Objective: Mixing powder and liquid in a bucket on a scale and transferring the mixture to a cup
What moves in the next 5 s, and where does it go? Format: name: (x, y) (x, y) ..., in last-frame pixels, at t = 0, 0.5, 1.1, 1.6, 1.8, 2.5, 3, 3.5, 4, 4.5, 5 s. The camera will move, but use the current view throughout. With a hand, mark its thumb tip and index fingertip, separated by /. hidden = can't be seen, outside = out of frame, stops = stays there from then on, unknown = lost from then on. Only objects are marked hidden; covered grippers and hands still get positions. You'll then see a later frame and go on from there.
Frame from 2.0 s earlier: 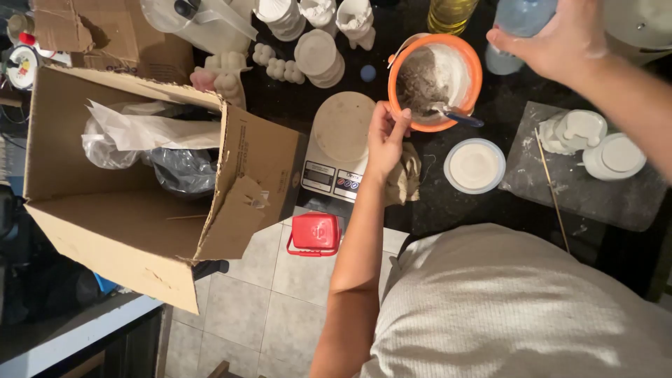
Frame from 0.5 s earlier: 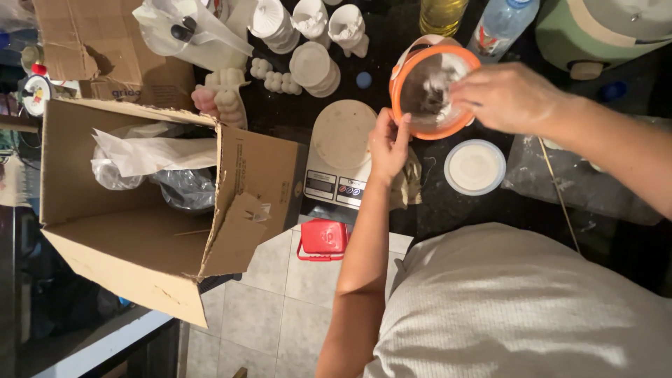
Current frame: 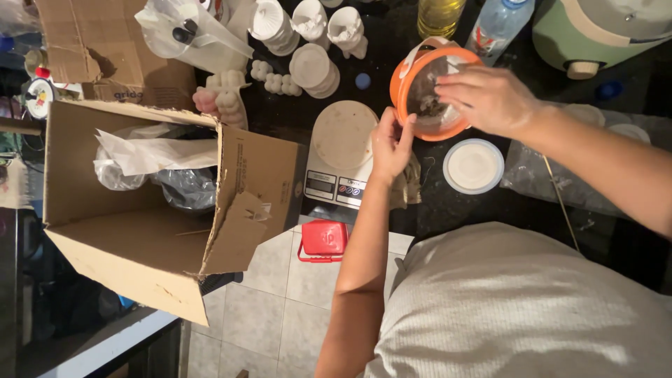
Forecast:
orange bucket: (436, 90) (438, 91) (439, 93) (431, 93) (428, 92) (431, 89) (423, 87) (424, 87) (425, 88) (422, 88) (422, 93)
clear blue water bottle: (498, 28) (498, 28) (498, 28) (498, 28) (498, 28) (498, 28) (490, 30) (482, 55) (484, 79) (506, 41) (498, 33)
blue-handled metal spoon: (439, 96) (437, 118) (460, 103) (455, 114) (460, 114) (460, 125) (448, 121) stops
left hand: (411, 117)/(404, 128) (413, 120)/(405, 132) (421, 120)/(410, 132) (407, 121)/(400, 133) (406, 123)/(398, 135) (408, 118)/(402, 129) (396, 115)/(393, 129) (399, 114)/(393, 129) (402, 113)/(396, 128) (396, 115)/(390, 131) (399, 120)/(392, 134)
right hand: (443, 104)/(437, 101) (448, 130)/(442, 125) (462, 91)/(454, 96) (452, 117)/(449, 113) (449, 119)/(445, 116) (449, 149)/(453, 126) (472, 20)/outside (488, 87)/(462, 19) (490, 109)/(469, 60) (477, 45)/outside (498, 104)/(488, 72)

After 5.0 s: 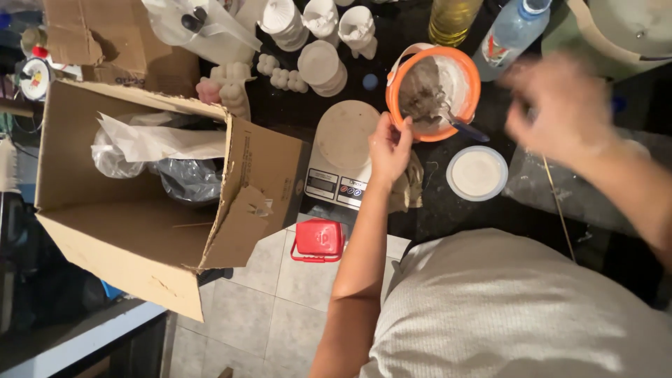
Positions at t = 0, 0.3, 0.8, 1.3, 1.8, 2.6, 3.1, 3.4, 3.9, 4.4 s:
orange bucket: (433, 93) (440, 92) (442, 96) (443, 100) (441, 94) (440, 94) (440, 95) (443, 95) (447, 96) (437, 98)
blue-handled metal spoon: (459, 125) (464, 115) (463, 103) (480, 99) (477, 115) (453, 101) (456, 108) (456, 119) (476, 88) (467, 105)
left hand: (408, 120)/(400, 133) (418, 120)/(409, 133) (417, 123)/(411, 134) (411, 128)/(407, 133) (411, 121)/(407, 130) (412, 117)/(406, 126) (415, 117)/(409, 126) (419, 114)/(412, 125) (421, 114)/(411, 128) (406, 112)/(402, 128)
right hand: (508, 108)/(500, 75) (461, 125)/(452, 111) (459, 89)/(455, 101) (465, 96)/(465, 96) (460, 120)/(457, 119) (459, 118)/(450, 112) (453, 120)/(450, 108) (455, 123)/(452, 118) (478, 77)/(467, 81) (452, 106)/(446, 99)

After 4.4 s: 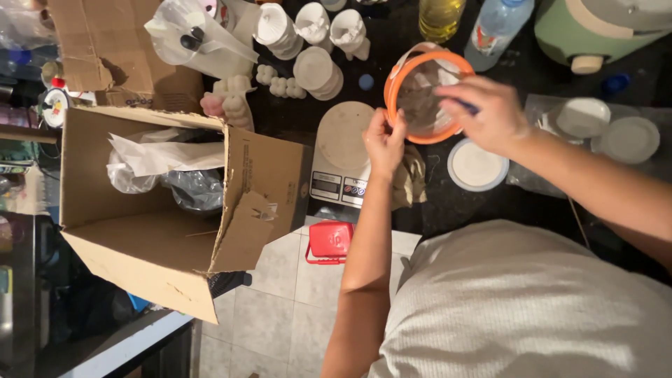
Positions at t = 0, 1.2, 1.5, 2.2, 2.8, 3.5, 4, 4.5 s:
blue-handled metal spoon: (454, 100) (451, 107) (452, 107) (444, 100) (448, 98) (456, 95) (448, 124) (462, 124)
left hand: (400, 110)/(397, 126) (408, 110)/(401, 127) (411, 112)/(401, 128) (412, 109)/(407, 122) (418, 109)/(409, 122) (422, 102)/(409, 120) (420, 105)/(405, 123) (423, 108)/(409, 124)
right hand: (443, 102)/(436, 95) (449, 120)/(448, 113) (455, 118)/(447, 108) (452, 114)/(443, 107) (447, 114)/(439, 105) (447, 103)/(443, 95) (444, 130)/(436, 114) (463, 127)/(455, 118)

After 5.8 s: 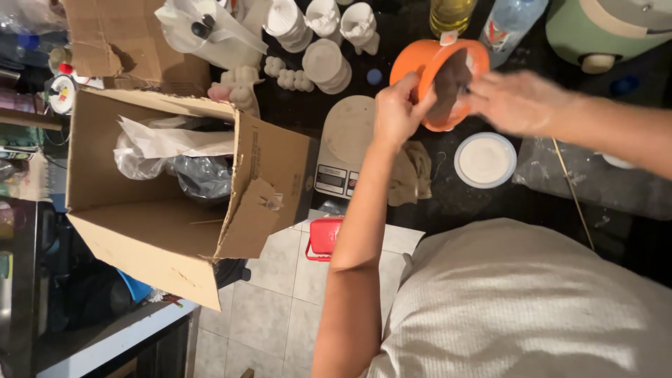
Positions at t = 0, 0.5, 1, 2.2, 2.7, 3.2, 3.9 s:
blue-handled metal spoon: (465, 90) (454, 111) (452, 117) (440, 108) (440, 122) (430, 103) (427, 106)
left hand: (432, 88)/(414, 101) (421, 96)/(410, 112) (421, 96)/(410, 111) (409, 100)/(403, 117) stops
right hand: (476, 112)/(455, 103) (454, 120)/(451, 109) (454, 117)/(453, 112) (443, 123)/(443, 111) (436, 128)/(433, 122) (433, 121)/(425, 112) (433, 124)/(427, 117)

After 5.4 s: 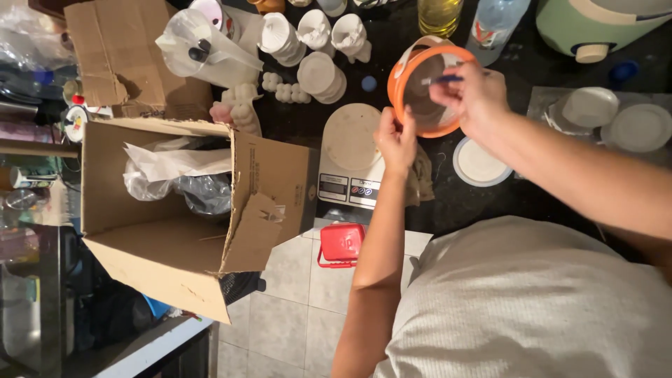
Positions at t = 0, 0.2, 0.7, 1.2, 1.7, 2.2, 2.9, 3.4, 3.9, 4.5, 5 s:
blue-handled metal spoon: (441, 80) (448, 70) (438, 87) (438, 122) (437, 87) (465, 68) (439, 92) (450, 106) (453, 99) (457, 90) (449, 85)
left hand: (407, 108)/(401, 129) (405, 109)/(400, 130) (398, 111)/(399, 124) (396, 112)/(397, 127) (408, 108)/(400, 125) (415, 110)/(405, 128) (398, 107)/(394, 123) (396, 108)/(396, 122) (400, 106)/(394, 127) (390, 101)/(389, 134) (421, 61)/(397, 88)
right hand: (459, 67)/(447, 72) (460, 69)/(452, 68) (447, 111)/(448, 105) (450, 134)/(450, 129) (466, 110)/(434, 92) (475, 72)/(463, 72) (451, 110)/(445, 101) (463, 115)/(456, 106) (450, 121)/(436, 99) (472, 98)/(466, 83) (472, 104)/(464, 93)

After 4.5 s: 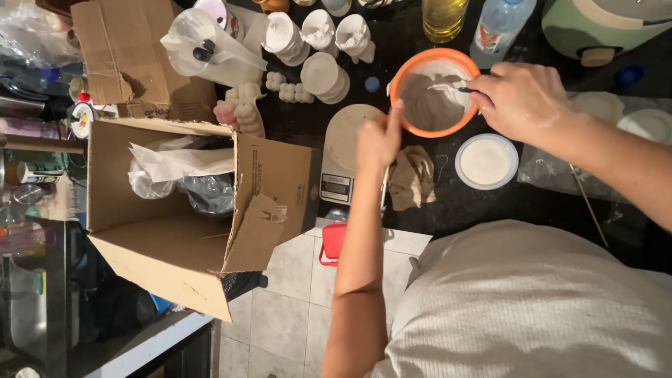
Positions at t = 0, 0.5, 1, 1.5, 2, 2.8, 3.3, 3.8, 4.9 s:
blue-handled metal spoon: (462, 89) (454, 84) (431, 90) (440, 76) (447, 82) (436, 104) (443, 114) (436, 112) (451, 118)
left hand: (394, 100)/(392, 133) (426, 60)/(401, 87) (398, 66)/(383, 96) (417, 56)/(403, 86) (428, 63)/(415, 94) (438, 60)/(427, 66) (427, 61)/(416, 87) (404, 71)/(395, 104) (411, 74)/(397, 108)
right hand: (477, 97)/(471, 83) (477, 104)/(468, 93) (435, 99)/(431, 93) (453, 85)/(430, 73) (440, 83)/(440, 83) (439, 109)/(445, 119) (450, 115)/(445, 114) (445, 120)/(446, 125) (465, 113)/(458, 112)

